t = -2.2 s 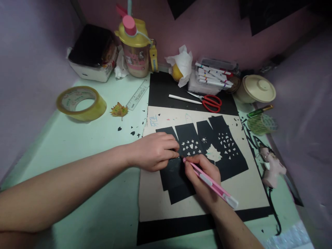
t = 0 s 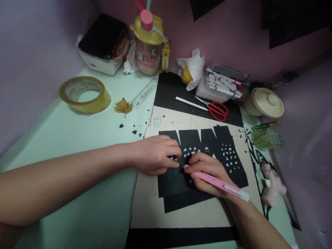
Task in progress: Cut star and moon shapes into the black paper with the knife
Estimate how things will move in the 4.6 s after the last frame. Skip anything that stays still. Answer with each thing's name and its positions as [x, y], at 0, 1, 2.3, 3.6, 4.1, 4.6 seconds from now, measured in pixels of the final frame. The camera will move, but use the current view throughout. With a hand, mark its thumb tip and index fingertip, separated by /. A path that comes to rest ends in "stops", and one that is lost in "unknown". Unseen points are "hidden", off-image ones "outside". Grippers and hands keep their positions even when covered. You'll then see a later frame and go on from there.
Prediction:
pink craft knife: [215, 182] [220, 178] [216, 178] [215, 176] stops

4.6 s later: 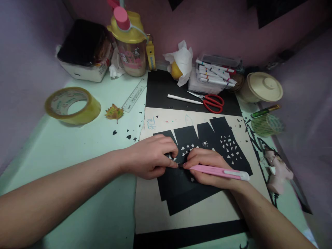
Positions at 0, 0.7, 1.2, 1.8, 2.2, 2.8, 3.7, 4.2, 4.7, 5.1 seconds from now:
pink craft knife: [216, 171] [218, 170] [216, 171] [215, 170] [215, 171] [216, 171] [219, 172] [220, 166] [215, 167] [212, 167]
left hand: [165, 164]/[178, 169] [164, 164]/[179, 167] [166, 167]/[178, 169] [166, 167]/[178, 169] [166, 166]/[178, 168] [165, 166]/[177, 168] [164, 165]/[179, 167] [171, 160]/[182, 156] [175, 171]/[179, 146] [175, 171]/[182, 141]
right hand: [192, 169]/[184, 171] [193, 168]/[187, 171] [192, 169]/[184, 171] [192, 169]/[184, 171] [191, 169]/[184, 172] [192, 169]/[184, 171] [193, 170]/[187, 173] [193, 160]/[189, 159] [189, 158]/[186, 158] [188, 158]/[185, 158]

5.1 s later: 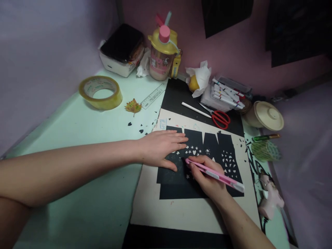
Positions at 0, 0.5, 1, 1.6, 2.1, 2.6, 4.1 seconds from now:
pink craft knife: [214, 174] [212, 179] [210, 186] [211, 187] [210, 185] [211, 186] [216, 184]
right hand: [192, 162]/[189, 161] [190, 165]/[187, 163] [190, 167]/[185, 167] [191, 168]/[185, 167] [190, 167]/[184, 166] [190, 168]/[184, 166] [191, 170]/[190, 169]

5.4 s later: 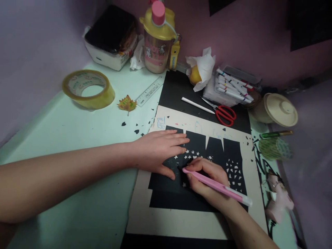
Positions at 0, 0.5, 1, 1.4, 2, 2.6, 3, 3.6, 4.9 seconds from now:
pink craft knife: [216, 185] [216, 187] [215, 186] [215, 187] [214, 188] [235, 188] [215, 197] [212, 199] [203, 211]
left hand: [174, 179]/[185, 152] [174, 179]/[185, 152] [175, 179]/[185, 152] [173, 179]/[184, 152] [173, 180]/[185, 152] [176, 181]/[185, 150] stops
right hand: [188, 175]/[187, 174] [189, 174]/[189, 175] [188, 177]/[186, 175] [187, 177]/[187, 175] [187, 177]/[186, 175] [202, 172]/[200, 167] [192, 175]/[191, 176] [190, 176]/[188, 176] [186, 181]/[184, 183]

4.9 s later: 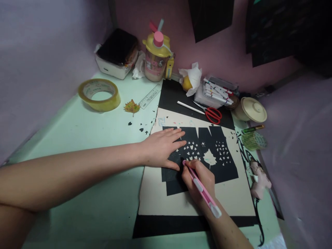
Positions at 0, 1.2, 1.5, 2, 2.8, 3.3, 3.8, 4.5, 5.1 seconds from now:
pink craft knife: [201, 187] [202, 188] [205, 185] [203, 184] [206, 185] [205, 185] [203, 186] [196, 193] [194, 192]
right hand: [186, 167]/[185, 168] [186, 166]/[185, 168] [187, 166]/[186, 166] [186, 165]/[185, 166] [188, 166]/[187, 166] [187, 167]/[186, 167] [185, 167]/[184, 166] [183, 169]/[179, 169] [181, 168]/[177, 167]

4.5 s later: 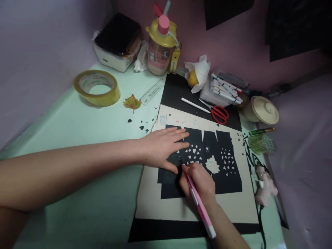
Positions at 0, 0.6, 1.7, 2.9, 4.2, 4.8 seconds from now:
pink craft knife: [198, 199] [195, 199] [196, 200] [207, 190] [213, 172] [213, 172]
right hand: [184, 172]/[180, 173] [183, 170]/[178, 170] [183, 171]/[180, 175] [186, 170]/[185, 168] [193, 165]/[192, 167] [192, 166]/[190, 166]

